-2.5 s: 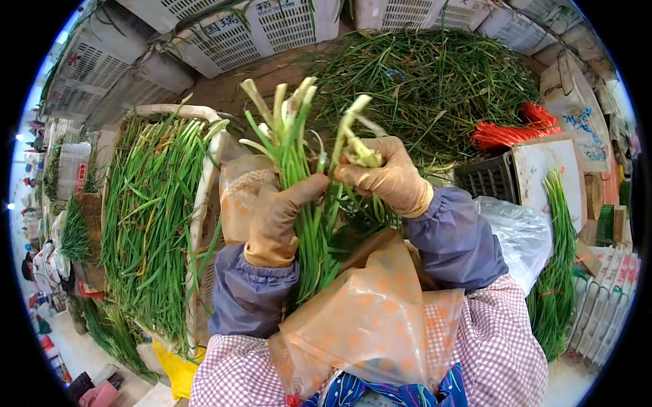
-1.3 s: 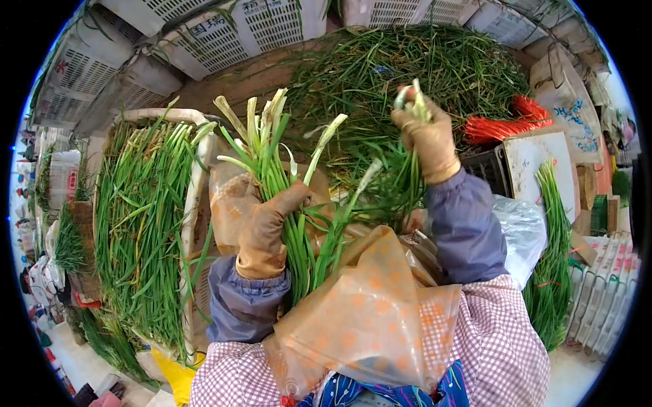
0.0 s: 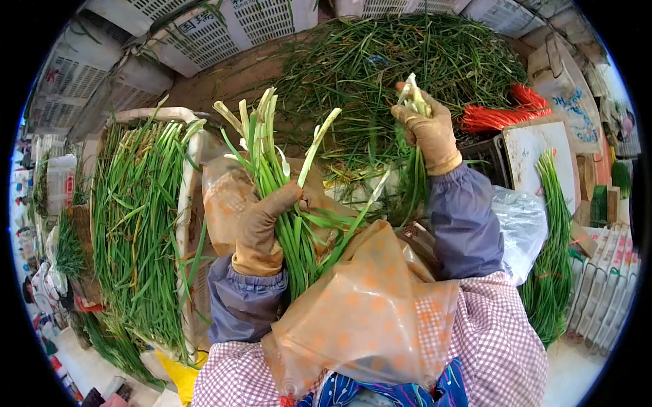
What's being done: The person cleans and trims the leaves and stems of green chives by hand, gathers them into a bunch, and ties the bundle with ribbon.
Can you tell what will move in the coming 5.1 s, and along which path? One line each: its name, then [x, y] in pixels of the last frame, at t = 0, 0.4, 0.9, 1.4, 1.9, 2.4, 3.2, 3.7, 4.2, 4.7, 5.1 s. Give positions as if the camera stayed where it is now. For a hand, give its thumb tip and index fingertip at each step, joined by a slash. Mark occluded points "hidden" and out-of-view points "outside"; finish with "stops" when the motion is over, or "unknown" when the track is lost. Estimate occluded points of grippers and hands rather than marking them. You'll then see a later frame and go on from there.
bunch of untrimmed green chives: [280, 198] [288, 202] [286, 187] [273, 204] [284, 212] [264, 186] [287, 185] [285, 189] [304, 186] [264, 192] [302, 184]
bunch of cleaned green chives: [416, 153] [360, 166] [362, 161] [403, 142] [396, 144] [363, 214] [431, 96] [406, 112] [380, 137] [468, 89] [375, 145]
left hand: [289, 188]/[295, 186] [305, 198]/[296, 182] [306, 191]/[304, 184] [290, 198]/[267, 170] [296, 206]/[275, 170] [283, 175]/[283, 160] [280, 162]/[310, 132] [280, 169]/[305, 137] [322, 184]/[320, 172] [251, 166]/[284, 147] [291, 177]/[323, 156]
right hand: [393, 108]/[395, 96] [327, 134]/[333, 136] [336, 135]/[335, 137] [383, 96]/[380, 104] [364, 102]/[368, 104] [351, 214]/[311, 189] [459, 35]/[454, 32] [406, 46]/[398, 48] [350, 95]/[340, 88] [470, 39]/[470, 42] [346, 103]/[333, 98]

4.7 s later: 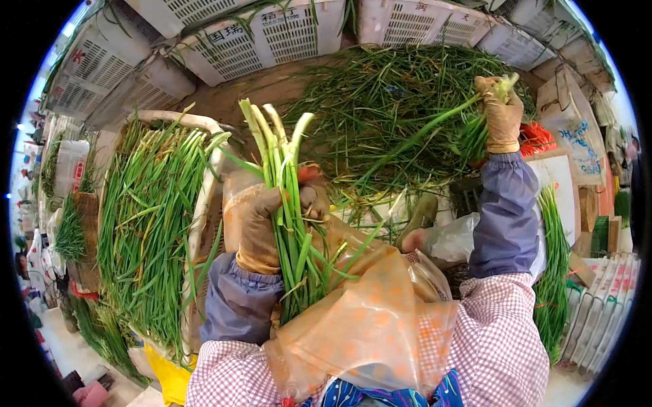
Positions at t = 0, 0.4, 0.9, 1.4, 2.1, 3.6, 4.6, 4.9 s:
bunch of untrimmed green chives: [288, 209] [325, 206] [273, 210] [308, 210] [310, 213] [327, 229] [307, 230] [304, 233]
bunch of cleaned green chives: [477, 127] [391, 177] [404, 179] [384, 192] [398, 184] [406, 186] [366, 223] [366, 224]
left hand: [281, 185]/[309, 170] [317, 199]/[344, 183] [264, 169]/[286, 158] [333, 183]/[329, 179] [320, 178]/[334, 167] [339, 216]/[345, 207] [317, 207]/[309, 195] [314, 200]/[314, 196]
right hand: [482, 80]/[482, 82] [369, 138]/[358, 131] [394, 128]/[386, 131] [352, 166]/[354, 163] [403, 123]/[395, 123] [379, 146]/[372, 143] [326, 198]/[329, 188] [331, 207]/[332, 197]

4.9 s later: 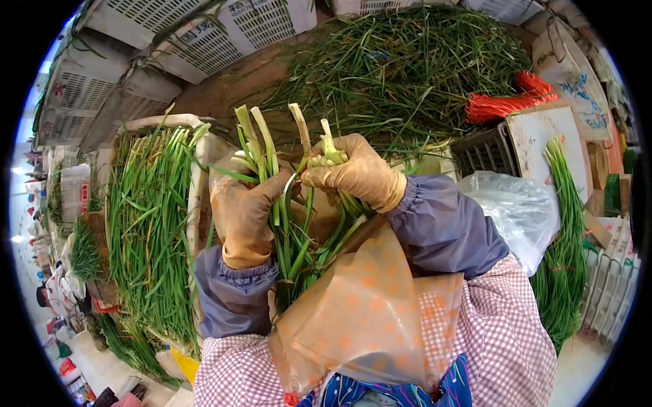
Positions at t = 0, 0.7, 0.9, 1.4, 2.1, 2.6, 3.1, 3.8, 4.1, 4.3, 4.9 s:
bunch of untrimmed green chives: [281, 209] [283, 200] [264, 199] [317, 210] [307, 218] [302, 224] [306, 227] [299, 219] [286, 215] [294, 209] [282, 214]
bunch of cleaned green chives: [346, 191] [360, 197] [366, 201] [369, 186] [367, 183] [396, 162] [376, 170] [396, 139] [472, 113] [434, 112] [452, 85]
left hand: [286, 173]/[287, 170] [319, 169]/[311, 144] [286, 159]/[278, 149] [331, 185]/[333, 174] [324, 199]/[329, 188] [317, 202]/[325, 178] [318, 208]/[326, 205] [307, 190]/[322, 184] [279, 177]/[295, 164] [292, 176]/[299, 153] [277, 175]/[287, 160]
right hand: [304, 178]/[307, 168] [318, 186]/[320, 179] [329, 192]/[329, 183] [333, 162]/[339, 158] [329, 155]/[333, 155] [366, 118]/[364, 119] [349, 122]/[345, 122] [402, 68]/[402, 70] [466, 42]/[475, 45] [413, 73]/[417, 67] [467, 32]/[472, 34]

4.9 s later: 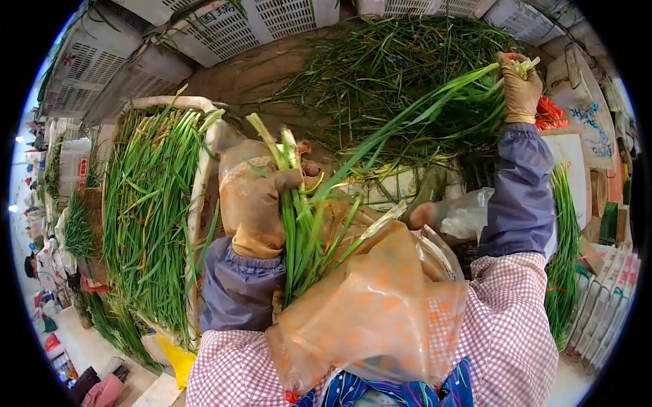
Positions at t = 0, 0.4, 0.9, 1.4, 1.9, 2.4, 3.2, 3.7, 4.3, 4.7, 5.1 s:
bunch of untrimmed green chives: [296, 214] [335, 212] [315, 215] [334, 210] [329, 215] [278, 199] [318, 188] [342, 200] [341, 191] [322, 197] [303, 205]
bunch of cleaned green chives: [474, 102] [409, 168] [426, 157] [404, 181] [389, 196] [419, 177] [420, 128] [392, 149] [413, 149] [418, 172] [414, 185]
left hand: [297, 173]/[307, 158] [346, 182]/[349, 169] [325, 172]/[328, 164] [349, 185]/[349, 164] [349, 183]/[359, 165] [257, 114]/[269, 118] [317, 150]/[323, 135] [339, 160]/[330, 150] [353, 176]/[348, 163] [329, 165]/[327, 157] [296, 166]/[313, 158]
right hand: [497, 53]/[500, 55] [366, 139]/[363, 133] [402, 116]/[400, 113] [373, 155]/[373, 150] [354, 212]/[354, 202] [461, 171]/[450, 154] [417, 70]/[414, 63] [348, 120]/[351, 112] [382, 100]/[377, 89] [382, 147]/[374, 135] [382, 147]/[376, 142]

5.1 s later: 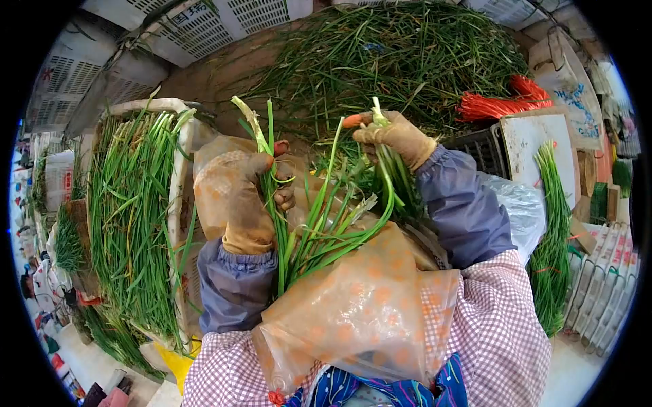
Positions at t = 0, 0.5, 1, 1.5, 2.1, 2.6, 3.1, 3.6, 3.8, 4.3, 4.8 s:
bunch of untrimmed green chives: [275, 198] [282, 188] [294, 182] [301, 185] [302, 177] [310, 184] [291, 184] [312, 188] hidden hidden hidden
bunch of cleaned green chives: [390, 171] [390, 120] [351, 168] [354, 172] [395, 161] [362, 175] [398, 152] [377, 155] [423, 91] [476, 64] [478, 68]
left hand: [264, 159]/[282, 150] [280, 159]/[279, 151] [293, 156]/[285, 152] [297, 161]/[290, 146] [298, 155]/[300, 148] [307, 156]/[298, 142] [285, 157]/[294, 147] [325, 167]/[322, 161] [340, 189]/[335, 180] [266, 79]/[261, 76] [463, 49]/outside
right hand: [354, 133]/[349, 129] [395, 55]/[395, 54] [306, 145]/[312, 137] [308, 151]/[311, 141] [357, 128]/[339, 107] [317, 152]/[320, 143] [368, 93]/[365, 86] [342, 89]/[341, 93] [457, 10]/[457, 14] [543, 23]/[545, 26] [494, 7]/[494, 7]

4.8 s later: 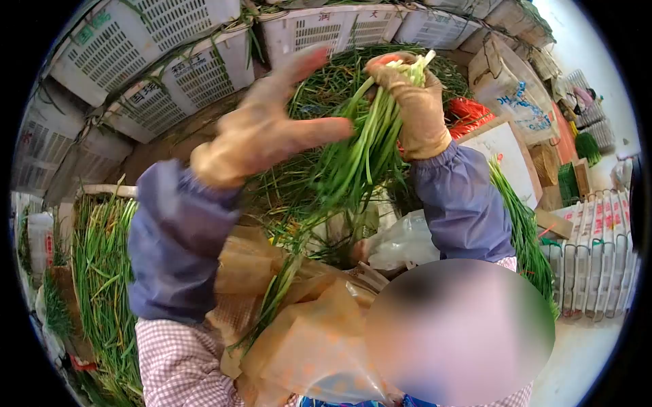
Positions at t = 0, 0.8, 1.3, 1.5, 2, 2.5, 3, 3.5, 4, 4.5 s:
bunch of cleaned green chives: [372, 137] [338, 201] [317, 215] [320, 221] [320, 236] [319, 231] [317, 234] [298, 235] [297, 242] [301, 242]
left hand: [342, 136]/[321, 59] [361, 207]/[356, 180] [333, 223]/[337, 192] [335, 227]/[341, 193] [327, 245]/[347, 212] [335, 233]/[334, 198] [327, 230]/[323, 199] [300, 218]/[301, 185] [299, 224]/[301, 185] [306, 227]/[294, 187]
right hand: [381, 68]/[383, 66] [396, 68]/[359, 49] [376, 77]/[349, 61] [308, 173]/[299, 120] [300, 188]/[298, 175] [326, 192]/[311, 136] [321, 172]/[304, 156] [314, 224]/[314, 207] [305, 223]/[306, 210] [299, 210]/[294, 186]

